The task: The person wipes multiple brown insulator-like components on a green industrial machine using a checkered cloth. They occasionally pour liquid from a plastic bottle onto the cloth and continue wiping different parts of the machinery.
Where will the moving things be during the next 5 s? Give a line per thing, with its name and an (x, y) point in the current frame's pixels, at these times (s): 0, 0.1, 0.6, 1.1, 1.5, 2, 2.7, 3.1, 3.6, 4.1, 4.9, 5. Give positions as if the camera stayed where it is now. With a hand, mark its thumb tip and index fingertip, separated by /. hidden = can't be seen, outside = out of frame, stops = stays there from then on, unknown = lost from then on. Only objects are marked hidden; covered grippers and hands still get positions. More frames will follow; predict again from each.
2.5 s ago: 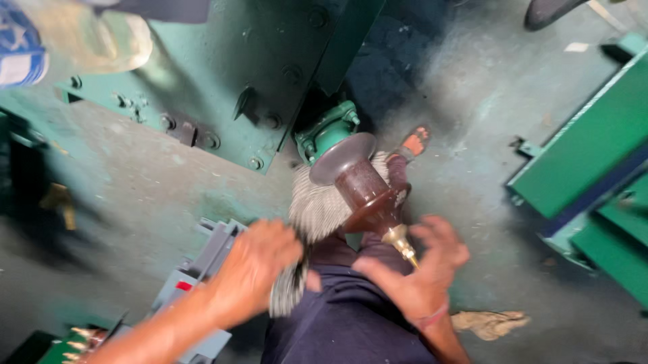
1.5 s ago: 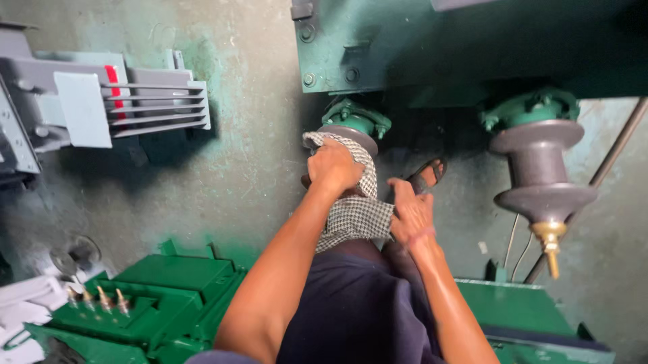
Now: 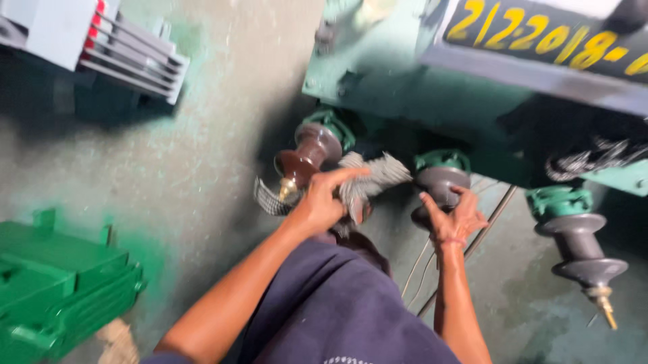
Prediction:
black-and-white checkered cloth: (370, 180) (386, 207) (441, 309) (404, 301) (369, 221) (384, 228) (329, 178) (314, 178) (317, 196) (326, 190) (320, 203) (330, 206)
left hand: (342, 203)/(363, 172) (362, 237)/(373, 189) (373, 284)/(416, 192) (360, 236)/(379, 224) (321, 192)/(321, 183) (365, 214)/(364, 199) (320, 169)/(305, 161) (317, 161)/(316, 156) (295, 169)/(295, 173) (310, 166)/(300, 172) (285, 180)/(281, 181) (291, 186)/(279, 187)
right hand: (423, 199)/(445, 190) (410, 202)/(418, 183) (498, 359)/(525, 315) outside (420, 278)/(443, 250) (400, 262)/(410, 261) (354, 196)/(363, 207) (316, 207)/(336, 172) (338, 208)/(336, 216) (344, 213)/(346, 215) (349, 235)/(346, 236) (348, 242)/(344, 238)

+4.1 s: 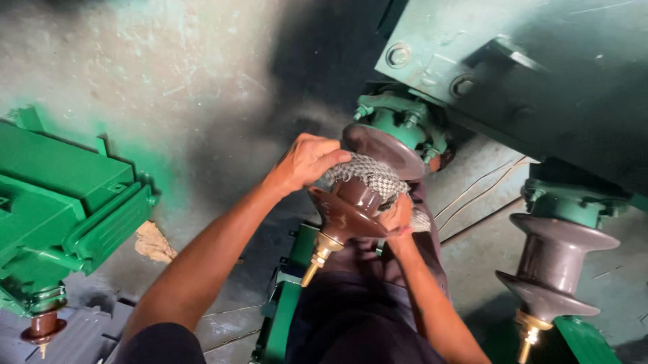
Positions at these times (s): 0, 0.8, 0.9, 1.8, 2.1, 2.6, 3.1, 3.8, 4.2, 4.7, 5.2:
black-and-white checkered cloth: (367, 174) (355, 184) (367, 189) (366, 209) (372, 213) (414, 203) (367, 193) (313, 152) (315, 117) (289, 138) (306, 163)
left hand: (351, 152)/(334, 154) (311, 165)/(305, 165) (319, 174)/(302, 172) (325, 184)/(319, 180) (333, 188)/(315, 185) (358, 198)/(357, 199) (307, 195)/(304, 193) (302, 149)/(279, 137) (342, 139)/(325, 125) (275, 177)/(249, 155) (309, 160)/(305, 147)
right hand: (385, 201)/(386, 197) (384, 216)/(379, 214) (382, 225)/(376, 216) (360, 229)/(361, 229) (383, 239)/(386, 241) (443, 216)/(466, 219) (388, 213)/(380, 202) (267, 150)/(271, 147) (247, 131)/(258, 127) (246, 146)/(259, 143) (260, 138)/(266, 134)

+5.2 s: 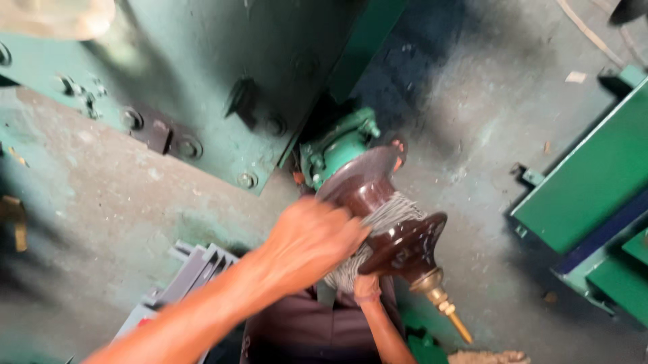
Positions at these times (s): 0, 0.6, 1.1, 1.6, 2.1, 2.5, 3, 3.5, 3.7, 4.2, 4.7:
black-and-white checkered cloth: (385, 217) (392, 235) (407, 218) (411, 147) (613, 337) outside (604, 138) (641, 71) (617, 31) (478, 155) (404, 109)
left hand: (337, 248)/(321, 249) (334, 283)/(324, 292) (323, 292)/(319, 301) (291, 212)/(287, 228) (520, 265)/(518, 254) unknown
right hand: (366, 238)/(366, 230) (404, 222)/(402, 217) (445, 176)/(444, 173) (445, 107)/(457, 109) (562, 222)/(576, 173) outside outside outside outside (499, 74)/(487, 106) (463, 97)/(473, 96)

